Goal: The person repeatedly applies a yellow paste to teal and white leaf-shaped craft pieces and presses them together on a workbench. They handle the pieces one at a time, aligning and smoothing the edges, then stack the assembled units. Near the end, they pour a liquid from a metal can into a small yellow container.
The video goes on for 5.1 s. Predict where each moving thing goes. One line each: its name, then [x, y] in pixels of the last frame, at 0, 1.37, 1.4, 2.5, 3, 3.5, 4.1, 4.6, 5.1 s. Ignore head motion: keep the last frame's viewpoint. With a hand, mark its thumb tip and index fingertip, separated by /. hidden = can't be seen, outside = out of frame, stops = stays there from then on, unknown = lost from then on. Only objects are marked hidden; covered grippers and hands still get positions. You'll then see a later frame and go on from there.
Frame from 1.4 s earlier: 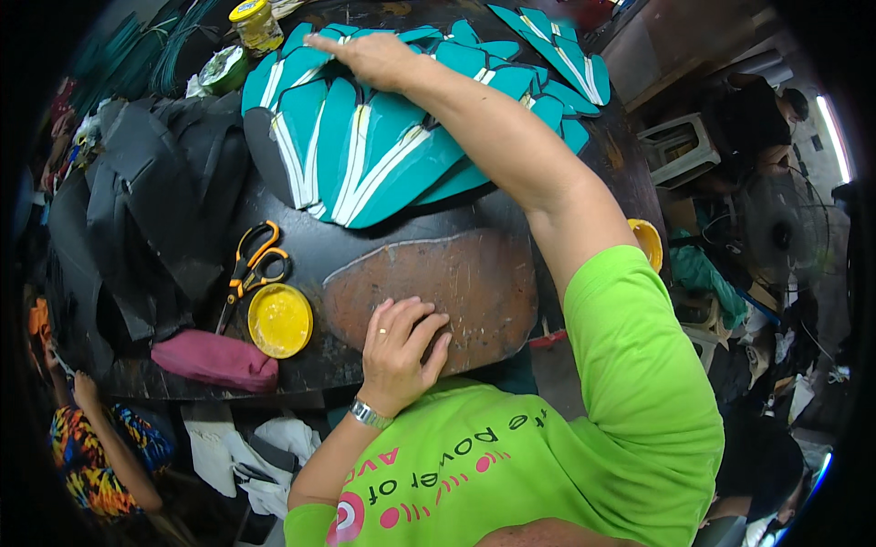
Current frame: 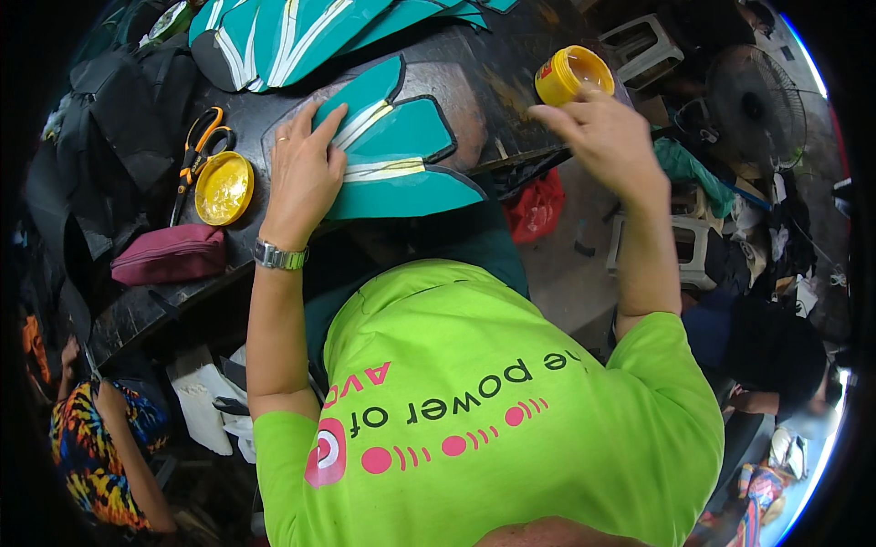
teal leaf-shaped piece with white stripes: [376, 148] [377, 144] [377, 145] [379, 143] [387, 156] [388, 158] [389, 159] [373, 135] [369, 130]
left hand: [329, 148]/[339, 108] [328, 137]/[344, 96] [328, 138]/[344, 96] [327, 136]/[344, 95] [342, 152]/[356, 110] [343, 152]/[357, 108] [343, 150]/[355, 108] [318, 136]/[328, 94] [317, 125]/[322, 95]
right hand: [544, 115]/[561, 126] [439, 143]/[415, 110] [439, 148]/[414, 116] [459, 169]/[434, 142] [472, 78]/[429, 74] [412, 126]/[397, 86] [401, 126]/[382, 85] [541, 66]/[517, 58] [601, 61]/[616, 73]

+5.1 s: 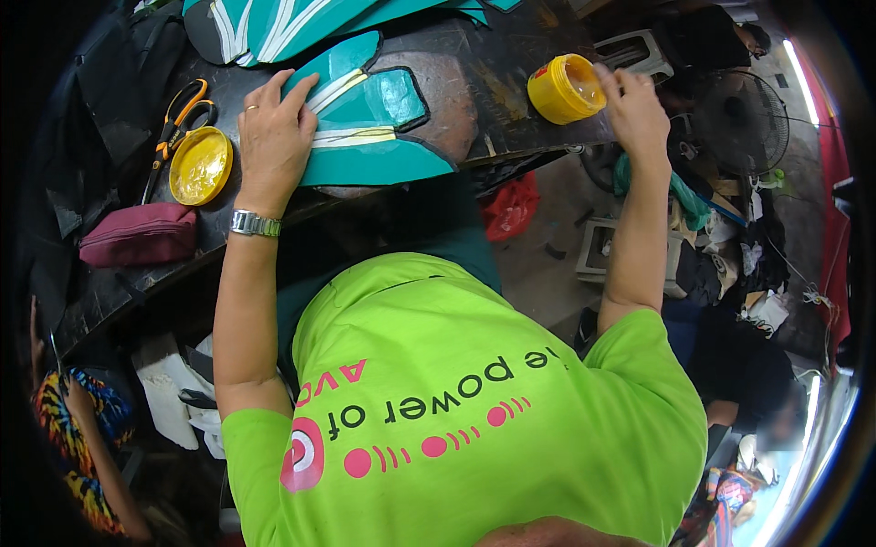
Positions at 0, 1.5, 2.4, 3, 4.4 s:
teal leaf-shaped piece with white stripes: [356, 115] [344, 105] [348, 113] [351, 115] outside
left hand: [303, 106]/[312, 75] [299, 94]/[308, 64] [293, 109]/[298, 78] [295, 110]/[301, 79] [401, 124]/[403, 93]
right hand: [599, 69]/[612, 82] [405, 196]/[373, 153] [438, 197]/[442, 138] [419, 205]/[404, 140] [556, 32]/[612, 8]

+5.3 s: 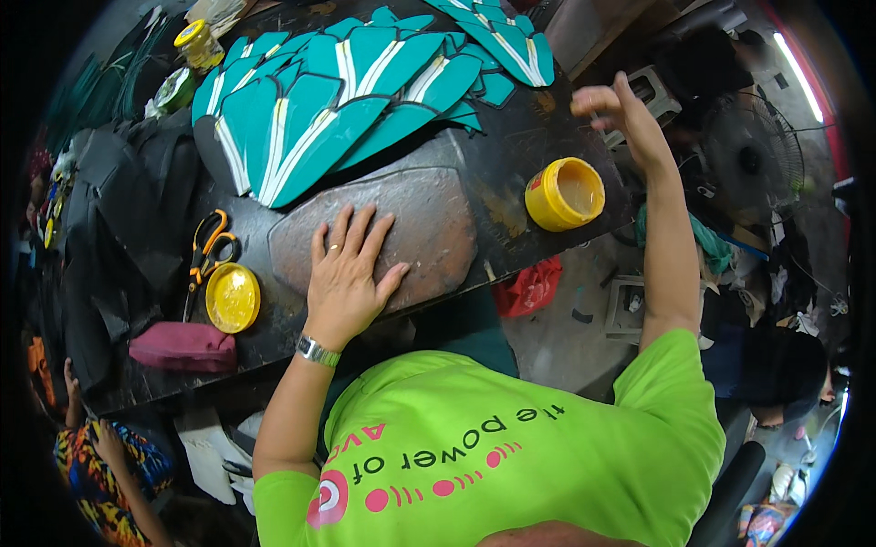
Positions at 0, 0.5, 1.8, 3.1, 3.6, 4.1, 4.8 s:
teal leaf-shaped piece with white stripes: [287, 137] [287, 137] [361, 214] [361, 220] [363, 220] [381, 236] [384, 235]
left hand: [398, 265]/[383, 218] [358, 227]/[347, 204] [355, 244]/[338, 203] [344, 249]/[336, 208] [344, 249]/[336, 209] [364, 270]/[352, 229] unknown
right hand: [607, 79]/[573, 102] [581, 157]/[584, 170] [394, 241]/[381, 195] [428, 269]/[399, 249] [430, 265]/[407, 239] [421, 196]/[405, 171] [389, 234]/[378, 187]

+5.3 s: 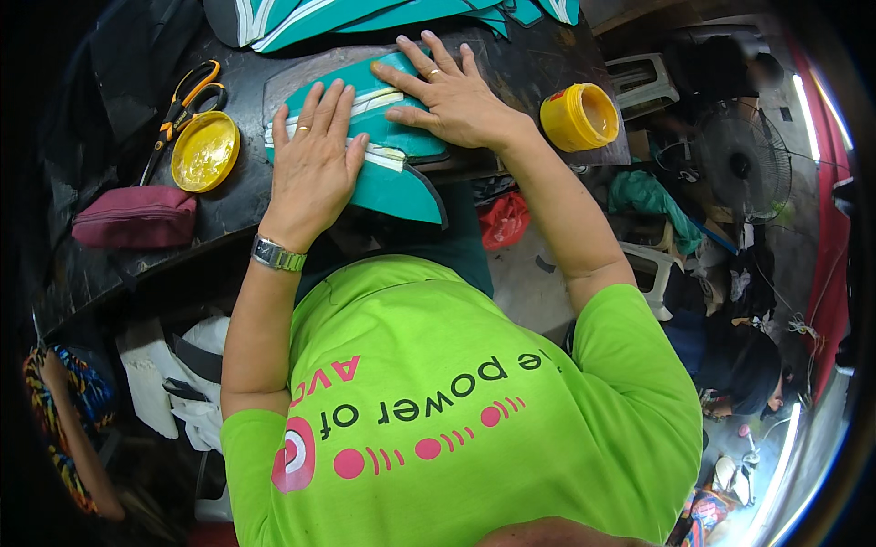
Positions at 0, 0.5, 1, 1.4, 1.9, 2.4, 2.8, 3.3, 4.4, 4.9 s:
teal leaf-shaped piece with white stripes: [372, 134] [375, 127] [362, 124] [348, 94] [349, 90] [348, 93] [349, 93] [349, 94] [344, 25] [567, 10]
left hand: [359, 136]/[349, 89] [354, 127]/[333, 74] [341, 119]/[305, 67] [330, 70]/[307, 29] [331, 68]/[322, 36] [315, 79]/[307, 57] [316, 80]/[308, 58] [317, 79]/[309, 59] [303, 70]/[295, 43] [431, 64]/[439, 35]
right hand: [388, 124]/[376, 69] [514, 122]/[481, 110] [623, 85]/[613, 107] [535, 156]/[514, 149] unknown

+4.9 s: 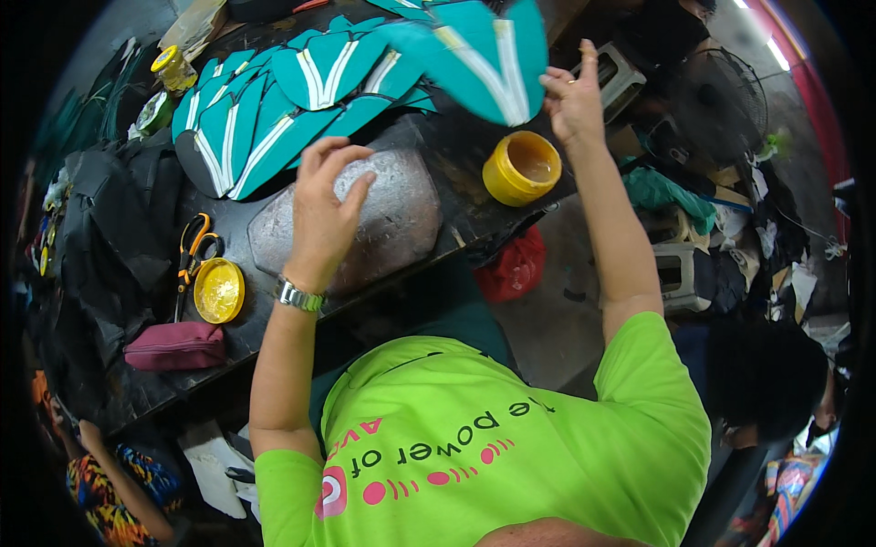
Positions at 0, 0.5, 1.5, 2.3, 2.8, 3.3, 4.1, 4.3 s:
teal leaf-shaped piece with white stripes: [479, 57] [502, 87] stops
teal leaf-shaped piece with white stripes: [326, 68] [330, 69] [341, 228] [323, 258] [320, 256] [322, 255] [324, 255] [335, 256]
left hand: [364, 177]/[360, 149] [339, 103]/[318, 78] [346, 231]/[329, 197] [318, 240]/[317, 216] [312, 235]/[318, 211] [312, 234]/[318, 210] [318, 233]/[318, 213] [326, 241]/[325, 218]
right hand: [538, 81]/[584, 44] [547, 63]/[566, 54] [520, 192]/[562, 211] [362, 261]/[336, 217] [386, 246]/[364, 209] [398, 270]/[368, 249] [409, 268]/[380, 249] [409, 169]/[381, 160]

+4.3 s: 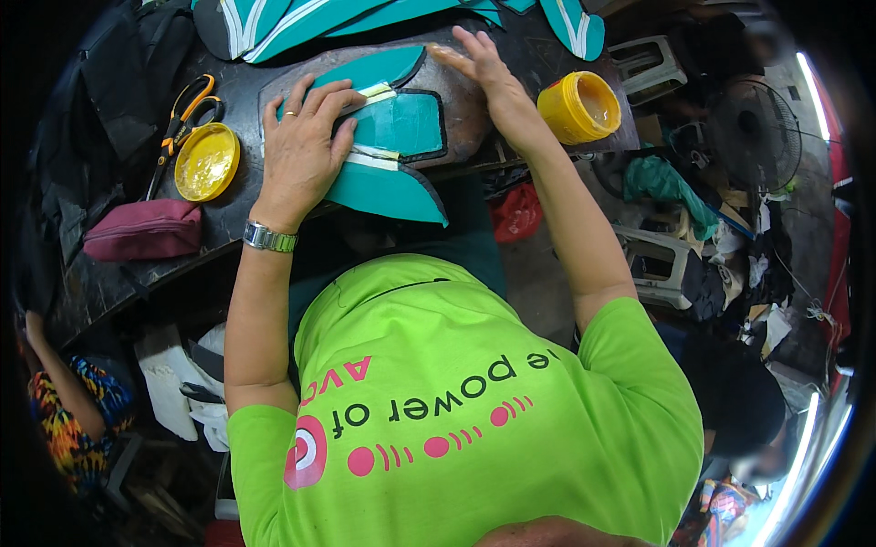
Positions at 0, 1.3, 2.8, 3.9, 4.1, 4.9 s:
teal leaf-shaped piece with white stripes: [370, 131] [369, 132] [348, 94] stops
left hand: [350, 123]/[355, 98] [347, 117]/[333, 76] [330, 82]/[325, 56] unknown
right hand: [475, 64]/[435, 52] [382, 132]/[363, 80] [382, 167]/[360, 112] [377, 214]/[407, 129] [392, 202]/[422, 121] [387, 196]/[368, 125]

